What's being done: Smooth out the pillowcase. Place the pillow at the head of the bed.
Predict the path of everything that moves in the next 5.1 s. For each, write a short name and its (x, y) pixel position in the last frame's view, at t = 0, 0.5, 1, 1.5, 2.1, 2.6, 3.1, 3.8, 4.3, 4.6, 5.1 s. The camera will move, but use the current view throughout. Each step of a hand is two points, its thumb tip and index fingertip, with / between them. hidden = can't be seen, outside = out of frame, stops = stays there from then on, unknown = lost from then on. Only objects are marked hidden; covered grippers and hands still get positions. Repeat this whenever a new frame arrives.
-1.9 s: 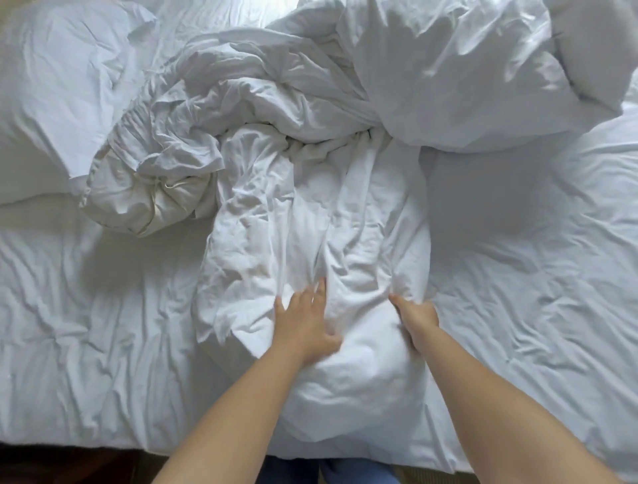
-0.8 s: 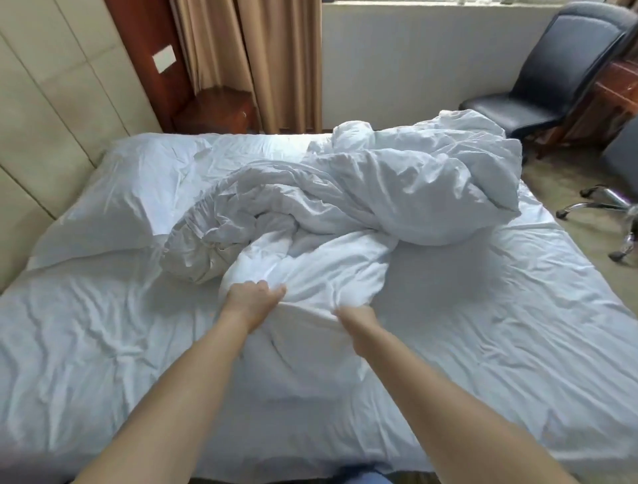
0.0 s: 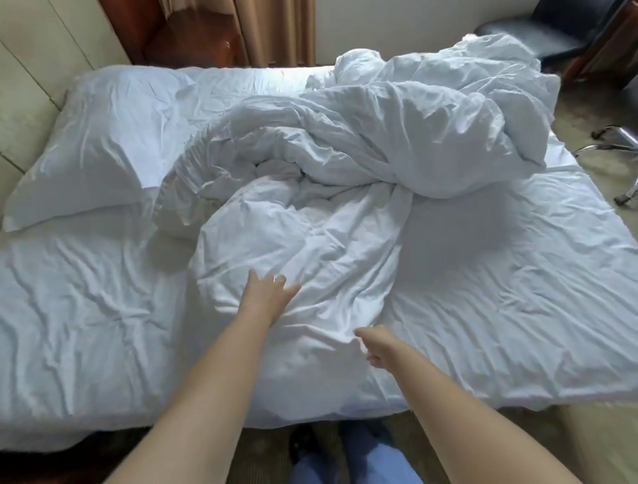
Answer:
white duvet: (344, 175) (341, 159) (341, 159) (341, 159) (341, 159) (341, 159) (341, 159) (389, 159) (427, 106) (440, 54) (453, 51)
left hand: (271, 295)/(300, 276) (377, 285)/(391, 257) (587, 250)/(582, 224) outside outside outside (595, 86)/(571, 78) (545, 120)/(520, 110) (545, 51)/(532, 47) outside (469, 7)/(458, 0)
right hand: (357, 335)/(362, 340) (442, 293)/(452, 274) outside outside outside outside (620, 54)/(600, 45) (538, 114)/(512, 106) outside outside (472, 7)/(459, 5)

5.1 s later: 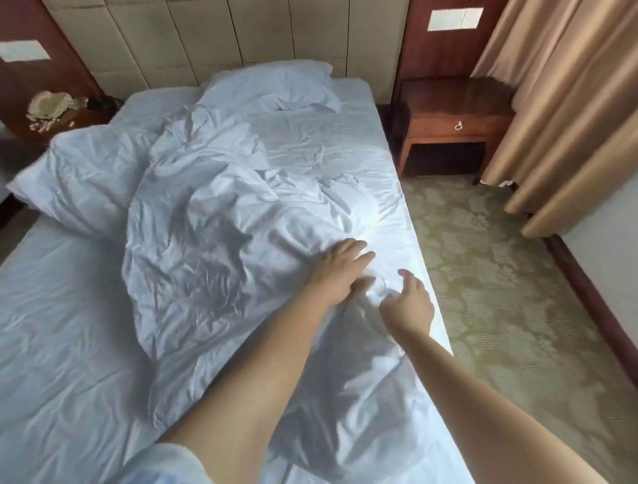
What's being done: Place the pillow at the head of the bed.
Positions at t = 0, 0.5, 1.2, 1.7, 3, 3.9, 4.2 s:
white duvet: (244, 245) (213, 249) (208, 259) (184, 246) (254, 239) (340, 186) (365, 187)
left hand: (360, 273)/(372, 253) (187, 316)/(190, 268) (166, 411)/(154, 358) (187, 323)/(191, 313) (259, 300)/(248, 316) (491, 176)/(481, 155) (450, 199)/(435, 187)
right hand: (392, 296)/(400, 273) (218, 327)/(234, 297) (197, 377)/(199, 383) (231, 261)/(232, 261) (346, 250)/(354, 257) (435, 224)/(420, 228) (496, 227)/(492, 219)

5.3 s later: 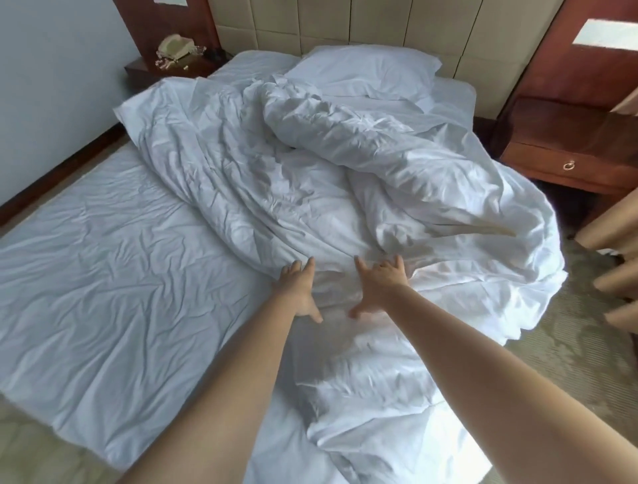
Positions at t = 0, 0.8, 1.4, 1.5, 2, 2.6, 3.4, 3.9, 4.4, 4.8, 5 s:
white duvet: (354, 210) (305, 192) (283, 269) (279, 306) (347, 372) (341, 350) (335, 284) (365, 266) (334, 254) (354, 259) (372, 254)
left hand: (321, 322)/(310, 255) (227, 188)/(228, 184) (260, 408)/(268, 366) (274, 475)/(292, 438) outside (276, 475)/outside (293, 368)/(315, 339) (316, 360)/(328, 327) (290, 346)/(301, 316) (338, 325)/(327, 315) (360, 302)/(335, 314)
right hand: (350, 315)/(358, 253) (334, 149)/(329, 113) (332, 334)/(318, 363) (334, 368)/(317, 403) outside outside/(344, 475) (346, 421)/(377, 386) (380, 394)/(378, 388) (354, 363)/(342, 326) (443, 324)/(439, 309) (433, 323)/(433, 310)

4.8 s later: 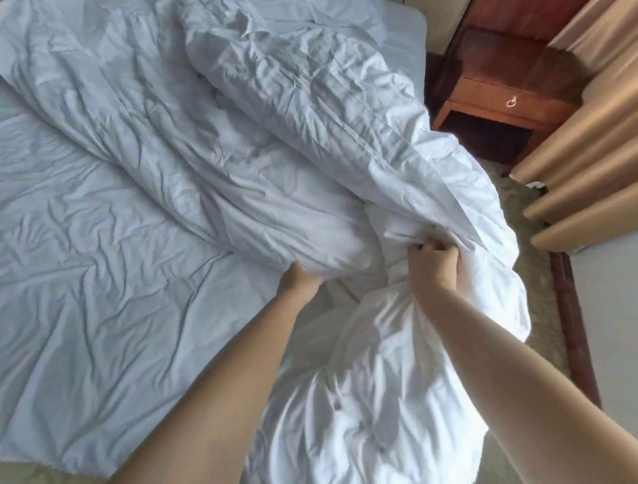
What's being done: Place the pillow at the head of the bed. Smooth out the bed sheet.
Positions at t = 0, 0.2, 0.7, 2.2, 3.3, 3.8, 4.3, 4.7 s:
white duvet: (334, 205) (351, 198) (355, 193) (248, 138) (252, 163) (256, 175) (279, 218) (300, 248)
left hand: (322, 278)/(307, 270) (342, 252)/(314, 268) (322, 235)/(322, 237) (178, 170)/(189, 158) (270, 296)/(263, 263) (246, 294)/(253, 288) (231, 314)/(206, 336) (303, 326)/(262, 406)
right hand: (428, 264)/(422, 249) (417, 264)/(415, 251) (396, 265)/(403, 253) (246, 211)/(254, 216) (328, 194)/(353, 191) (331, 219)/(350, 213) (310, 325)/(328, 246) (286, 356)/(344, 279)

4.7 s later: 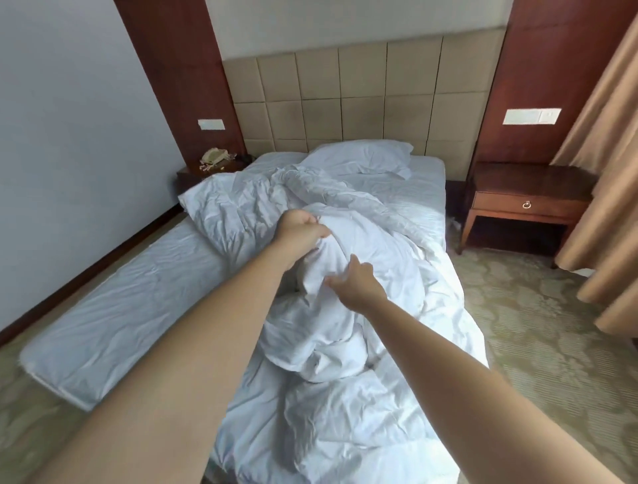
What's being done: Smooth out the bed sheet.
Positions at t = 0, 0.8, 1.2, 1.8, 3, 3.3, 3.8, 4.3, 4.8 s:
white duvet: (334, 250) (320, 254) (325, 260) (288, 273) (287, 270) (287, 270) (271, 257) (300, 237) (319, 252)
left hand: (326, 236)/(314, 236) (293, 350)/(302, 310) (302, 327)/(308, 324) (179, 308)/(183, 316) (159, 326)/(178, 299) (162, 326)/(175, 304) (171, 323)/(182, 312) (232, 262)/(240, 250) (261, 286)/(265, 284)
right hand: (325, 277)/(352, 259) (366, 263)/(372, 270) (365, 285)/(375, 291) (231, 283)/(251, 257) (181, 335)/(196, 317) (188, 343)/(198, 323) (205, 341)/(205, 327) (311, 198)/(315, 196) (345, 274)/(345, 274)

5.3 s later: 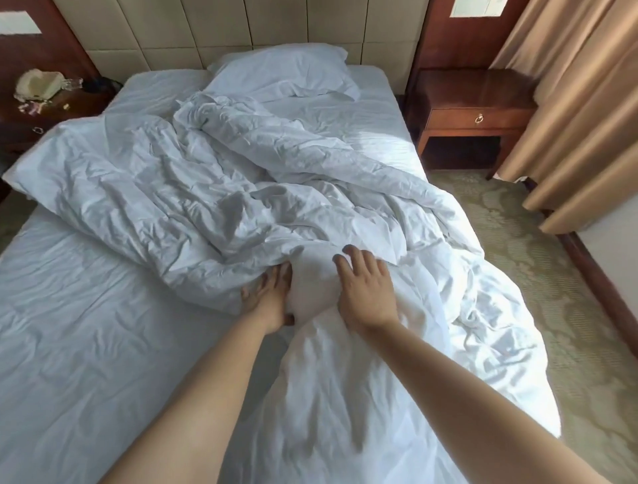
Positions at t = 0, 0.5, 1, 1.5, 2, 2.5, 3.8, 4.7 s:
white duvet: (319, 234) (314, 244) (308, 248) (298, 238) (283, 219) (223, 194) (245, 264) (169, 379)
left hand: (300, 318)/(286, 260) (262, 326)/(286, 267) (241, 313)/(270, 285) (205, 316)/(229, 301) (205, 312)/(200, 257) (55, 191)/(79, 172) (134, 388)/(151, 315) outside
right hand: (353, 286)/(344, 270) (367, 357)/(366, 338) (290, 375)/(289, 368) (287, 302)/(282, 282) (209, 255)/(222, 255) (42, 133)/(51, 159) (169, 364)/(173, 360) outside

